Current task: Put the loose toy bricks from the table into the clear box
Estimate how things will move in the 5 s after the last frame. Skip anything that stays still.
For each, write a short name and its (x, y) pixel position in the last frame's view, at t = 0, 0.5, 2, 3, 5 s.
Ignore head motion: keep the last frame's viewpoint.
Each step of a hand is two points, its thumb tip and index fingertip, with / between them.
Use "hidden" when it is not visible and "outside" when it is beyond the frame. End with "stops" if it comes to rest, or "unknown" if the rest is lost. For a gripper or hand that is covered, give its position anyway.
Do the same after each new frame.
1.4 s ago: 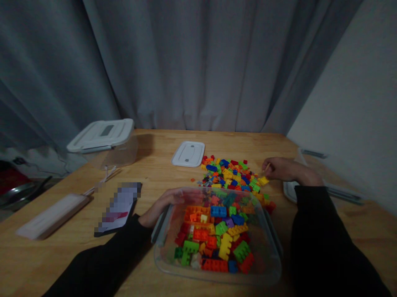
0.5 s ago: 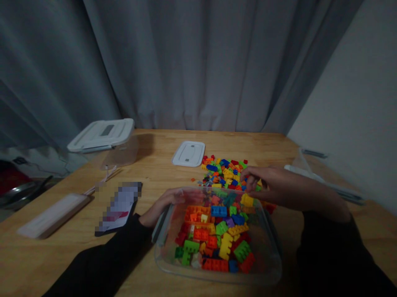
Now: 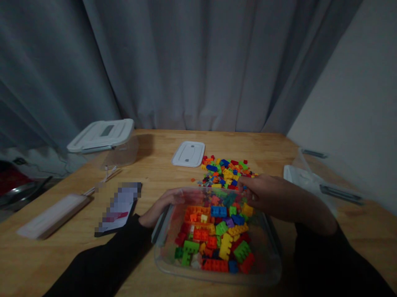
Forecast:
right hand: (248, 194)/(244, 195) (246, 194)/(239, 191) (263, 175)/(263, 175) (265, 185)/(259, 177) (257, 175)/(253, 173)

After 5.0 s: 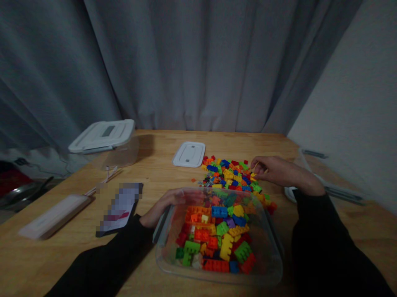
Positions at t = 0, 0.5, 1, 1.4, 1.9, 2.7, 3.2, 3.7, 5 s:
small yellow-orange toy brick: (253, 176) (242, 186) (235, 213) (235, 231) (235, 233) (244, 235) stops
left hand: (185, 201)/(203, 193) (185, 201)/(202, 192) (185, 201)/(202, 193) (185, 201)/(203, 193) (185, 201)/(202, 193) (192, 198)/(208, 193) (211, 165)/(213, 159) (210, 169)/(217, 165) unknown
right hand: (258, 175)/(254, 173) (245, 187)/(242, 184) (245, 210)/(239, 212) (244, 227)/(235, 224) (243, 233)/(235, 228) (248, 196)/(233, 189) (250, 196)/(229, 194) (249, 198)/(233, 199) (249, 197)/(231, 194)

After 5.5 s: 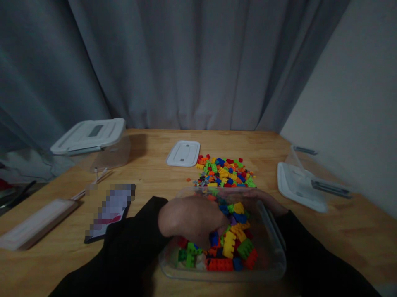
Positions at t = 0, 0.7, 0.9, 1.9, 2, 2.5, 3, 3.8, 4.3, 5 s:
long dark blue toy brick: (213, 238) (206, 250) (205, 250) (204, 255) stops
left hand: (210, 248)/(221, 240) (212, 258)/(215, 243) (211, 261)/(214, 244) (214, 262)/(222, 248) (217, 266)/(223, 247) (214, 164)/(213, 165) (210, 178)/(211, 175) (212, 180)/(212, 178) (212, 180)/(211, 179) (209, 177)/(212, 177)

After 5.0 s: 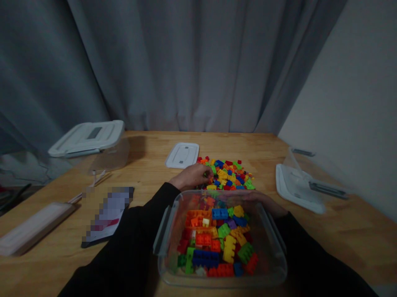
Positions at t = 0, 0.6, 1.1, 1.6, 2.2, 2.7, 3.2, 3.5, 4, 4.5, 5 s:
left hand: (209, 179)/(211, 179) (208, 173)/(211, 172) (210, 188)/(213, 191) (215, 223)/(222, 231) (217, 227)/(231, 232) (224, 202)/(232, 203) (214, 162)/(219, 159) (202, 162)/(208, 158) (198, 170)/(203, 161) (199, 171)/(204, 167) (210, 164)/(211, 158)

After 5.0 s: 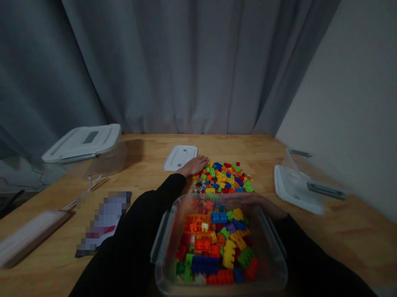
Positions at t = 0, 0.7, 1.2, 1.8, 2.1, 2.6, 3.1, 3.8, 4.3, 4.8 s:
orange toy brick: hidden hidden hidden hidden hidden (200, 173) (200, 173) (200, 174) (198, 212) (195, 219)
left hand: (210, 167)/(210, 161) (208, 172)/(214, 171) (204, 167)/(210, 169) (198, 174)/(196, 174) (198, 174)/(196, 170) (199, 172)/(198, 172) (197, 175)/(197, 170) (196, 169)/(198, 171) (196, 203)/(194, 210) (195, 206)/(191, 213)

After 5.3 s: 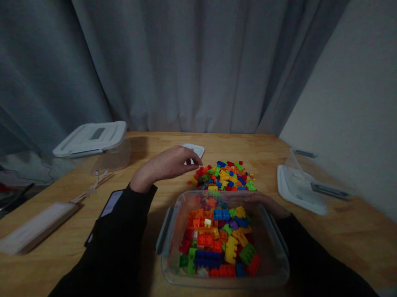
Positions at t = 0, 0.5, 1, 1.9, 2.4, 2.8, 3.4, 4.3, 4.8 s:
left hand: (197, 166)/(201, 167) (189, 175)/(194, 175) (193, 178)/(193, 177) (189, 178)/(195, 179) (189, 180)/(195, 179) (189, 179)/(196, 178) (189, 181)/(196, 180) (189, 182)/(195, 180) (196, 180)/(194, 177)

